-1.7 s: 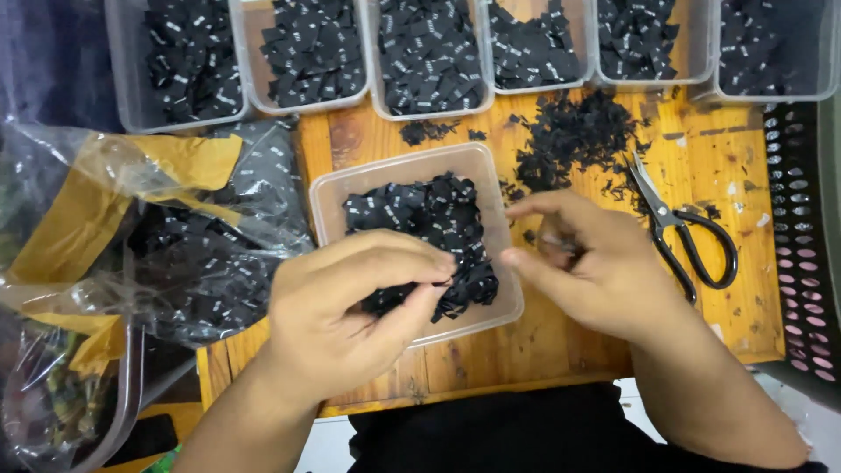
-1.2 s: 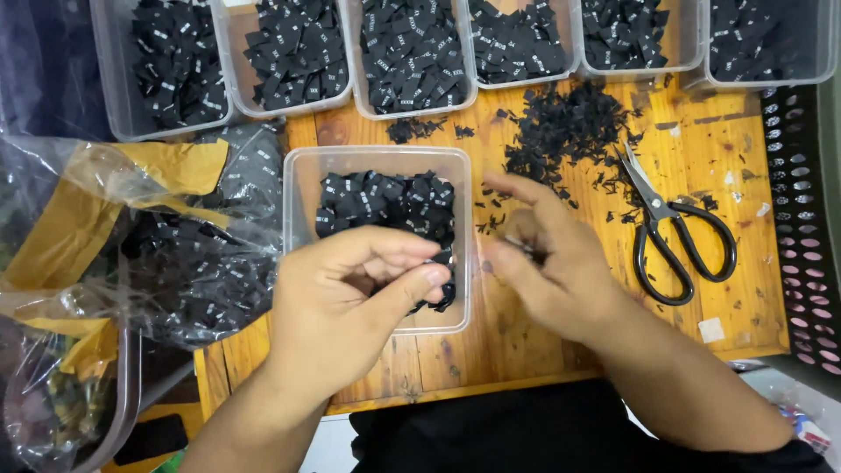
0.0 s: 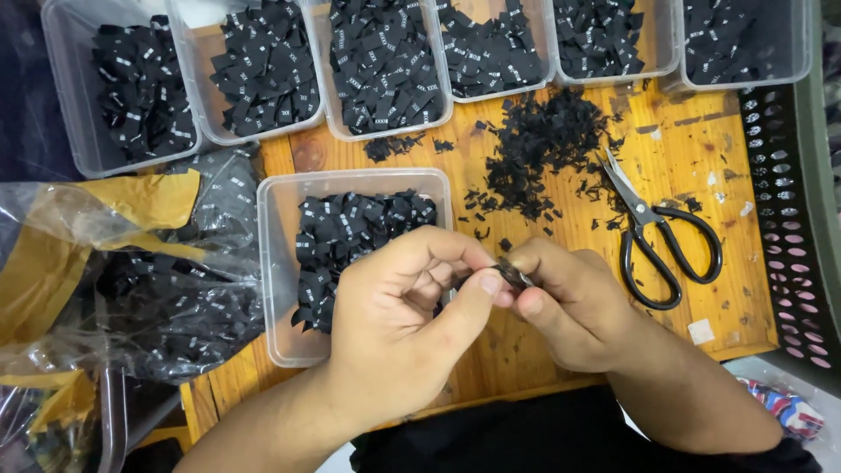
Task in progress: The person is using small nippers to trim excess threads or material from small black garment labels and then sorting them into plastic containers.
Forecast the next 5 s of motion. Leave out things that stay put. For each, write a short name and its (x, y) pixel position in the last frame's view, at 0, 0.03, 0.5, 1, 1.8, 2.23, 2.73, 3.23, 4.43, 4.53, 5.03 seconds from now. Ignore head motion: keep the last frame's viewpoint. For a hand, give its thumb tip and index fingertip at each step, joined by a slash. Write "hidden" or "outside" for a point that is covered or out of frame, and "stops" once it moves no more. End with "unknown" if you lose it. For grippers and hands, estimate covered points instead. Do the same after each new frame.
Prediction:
small black thread nippers: (514, 276) (514, 277) (515, 277) (510, 271) (546, 251) (573, 225) (582, 319) (567, 243) (691, 187) (701, 183) (507, 228)
square clear plastic tub of black labels: (357, 267) (357, 267) (357, 267) (357, 267) (357, 267) (357, 267) (357, 267) (350, 282) (342, 266) (342, 263) (372, 291)
small black garment label: (499, 269) (500, 270) (501, 271) (501, 270) (501, 275) (511, 249) (501, 265) hidden hidden hidden hidden
left hand: (494, 277)/(490, 274) (494, 278)/(490, 275) (498, 279)/(494, 276) (500, 275)/(498, 279) (508, 291)/(512, 246) (451, 271)/(469, 232) (338, 247)/(362, 197) (333, 254)/(333, 265) (279, 254)/(311, 224) (285, 252)/(315, 241) (318, 261)/(336, 267)
right hand: (524, 299)/(504, 295) (524, 299)/(505, 295) (522, 299)/(501, 291) (518, 292)/(502, 296) (517, 260)/(514, 261) (533, 234)/(534, 239) (527, 281)/(526, 270) (534, 230)/(534, 205) unknown

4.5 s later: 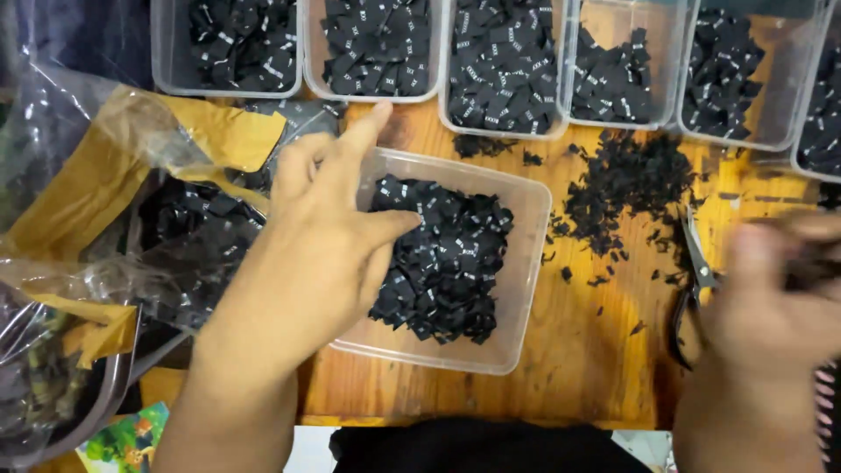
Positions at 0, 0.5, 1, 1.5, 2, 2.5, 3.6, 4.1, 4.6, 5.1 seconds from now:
small black thread nippers: (808, 269) (593, 263) (608, 272) (602, 282) (593, 299) (589, 315) (578, 315) (575, 323) (565, 337) (687, 284)
square clear plastic tub of black labels: (440, 260) (455, 295) (466, 305) stops
left hand: (379, 234)/(410, 230) (402, 250)/(413, 259) (409, 268)/(427, 282) (404, 284)/(419, 298) (508, 303)/(503, 297) (521, 305)/(518, 307) (516, 294)/(514, 292) (508, 291)/(509, 288) (489, 285)/(477, 278) (576, 300)/(550, 288)
right hand: (741, 235)/(774, 227) (545, 263)/(569, 236) (561, 256)/(568, 230) (554, 264)/(563, 237) (524, 313)/(542, 260) (533, 325)/(537, 298) (532, 310)/(538, 310) (527, 325)/(536, 322) (522, 341)/(525, 324) (632, 254)/(621, 243)

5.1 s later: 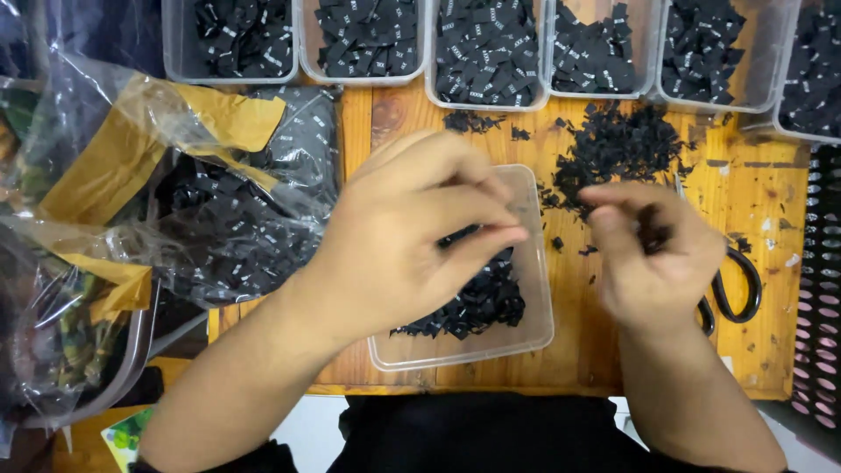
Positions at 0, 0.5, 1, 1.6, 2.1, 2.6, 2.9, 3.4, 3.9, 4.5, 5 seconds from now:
small black thread nippers: (652, 233) (714, 201) (689, 207) (673, 211) (669, 213) (668, 213) (669, 214) (667, 214) (664, 215) (663, 214) (654, 215)
left hand: (530, 234)/(508, 225) (552, 171)/(546, 182) (400, 247)/(415, 259) (448, 299)/(452, 294) (404, 247)/(423, 257) (424, 271)/(434, 283) (416, 253)/(428, 269) (417, 263)/(429, 273) (410, 259)/(437, 261) (408, 260)/(432, 270) (405, 270)/(415, 286)
right hand: (600, 207)/(591, 199) (677, 171)/(669, 155) (650, 180)/(649, 161) (635, 183)/(637, 168) (630, 184)/(634, 166) (628, 186)/(635, 165) (628, 186)/(635, 167) (625, 188)/(631, 167) (622, 188)/(628, 168) (620, 188)/(628, 168) (614, 186)/(620, 169)

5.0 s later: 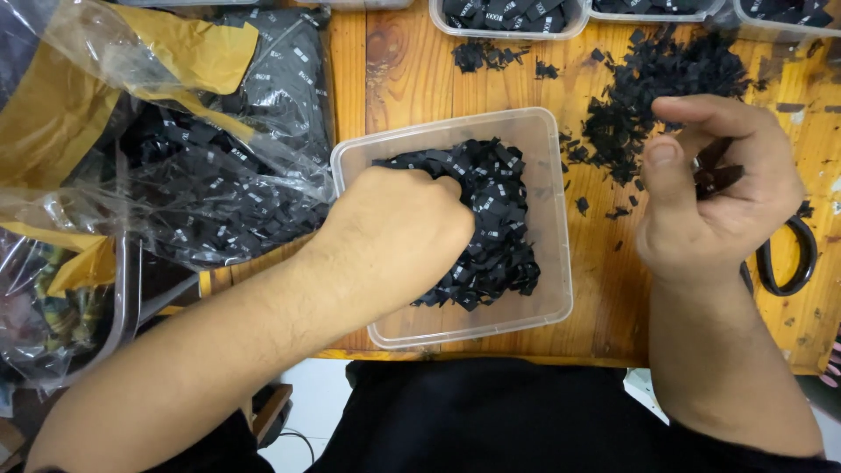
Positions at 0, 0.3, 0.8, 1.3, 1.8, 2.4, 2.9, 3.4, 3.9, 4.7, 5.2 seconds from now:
small black thread nippers: (711, 171) (708, 170) (697, 171) (685, 175) (569, 242) (588, 233) (590, 233) (571, 248) (567, 255) outside (803, 151)
small black garment label: hidden hidden hidden hidden (506, 241) (522, 238) (521, 229) (519, 237) hidden hidden hidden
left hand: (407, 230)/(418, 249) (415, 229)/(424, 249) (422, 237)/(439, 255) (464, 233)/(462, 243) (490, 246)/(488, 250) (493, 245)/(490, 253) (501, 232)/(495, 232) (512, 236)/(507, 233) (483, 206)/(467, 210) (553, 102)/(580, 126) (447, 191)/(452, 207)
right hand: (663, 134)/(672, 111) (660, 134)/(665, 110) (651, 133)/(657, 110) (639, 138)/(645, 113) (512, 262)/(518, 206) (540, 228)/(550, 229) (541, 227)/(550, 227) (534, 237)/(534, 243) (519, 263)/(523, 258) (835, 114)/(774, 113) (749, 119)/(729, 110)

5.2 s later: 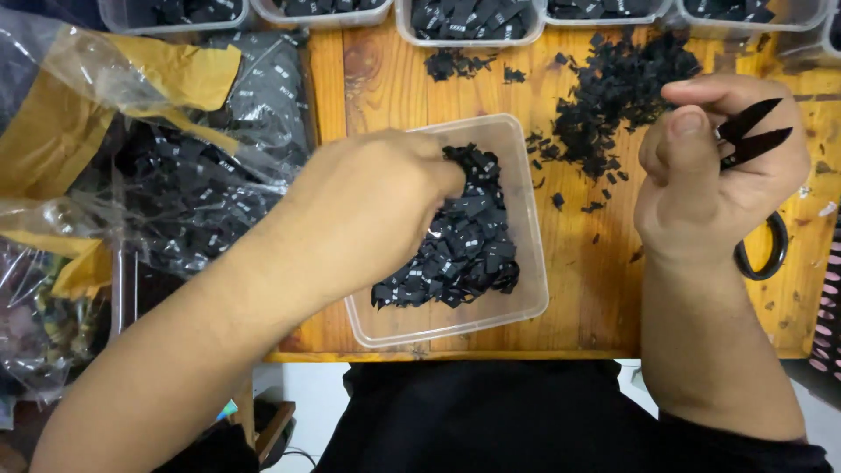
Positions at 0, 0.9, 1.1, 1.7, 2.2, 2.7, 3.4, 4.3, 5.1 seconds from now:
small black thread nippers: (745, 135) (721, 146) (714, 145) (720, 142) (701, 147) (692, 153) (549, 225) (558, 207) (566, 208)
left hand: (424, 192)/(430, 207) (400, 223)/(418, 234) (418, 206)/(424, 215) (541, 122)/(512, 127) (458, 230)/(469, 241) (447, 231)/(459, 242) (477, 222)/(472, 243) (467, 220)/(433, 223) (382, 243)/(407, 250)
right hand: (693, 109)/(679, 103) (675, 118)/(663, 103) (669, 118)/(658, 102) (674, 114)/(663, 99) (658, 121)/(649, 104) (645, 126)/(639, 111) (503, 242)/(511, 219) (513, 208)/(505, 176) (520, 195)/(516, 178)

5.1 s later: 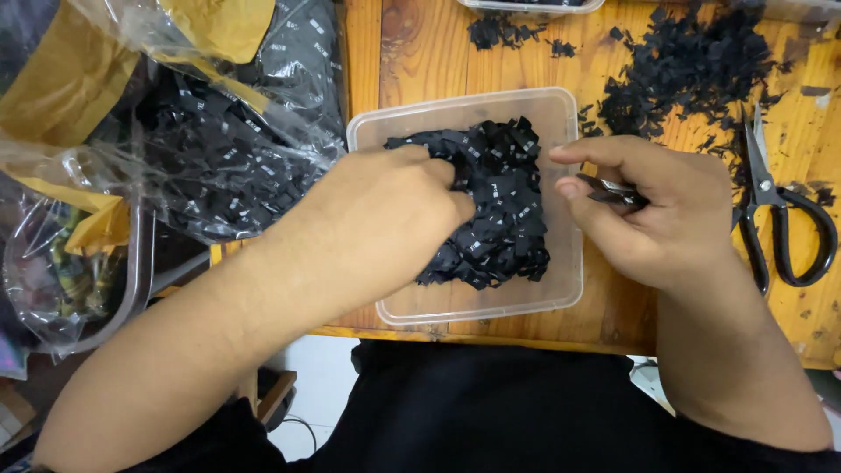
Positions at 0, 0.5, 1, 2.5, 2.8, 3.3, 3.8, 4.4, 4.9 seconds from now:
small black thread nippers: (614, 192) (615, 188) (622, 191) (567, 240) (560, 247) (564, 247) (580, 238) (746, 239) (714, 226)
left hand: (411, 217)/(436, 226) (414, 246)/(421, 261) (448, 253)/(452, 269) (522, 235)/(513, 215) (524, 250)/(524, 221) (493, 177)/(499, 174) (536, 173)/(539, 168) (595, 103)/(611, 92) (405, 257)/(405, 286)
right hand: (564, 175)/(562, 156) (566, 173)/(564, 154) (579, 171)/(568, 155) (514, 247)/(516, 209) (518, 245)/(506, 228) (510, 262)/(511, 210) (516, 238)/(530, 239) (684, 212)/(667, 162) (656, 194)/(642, 165)

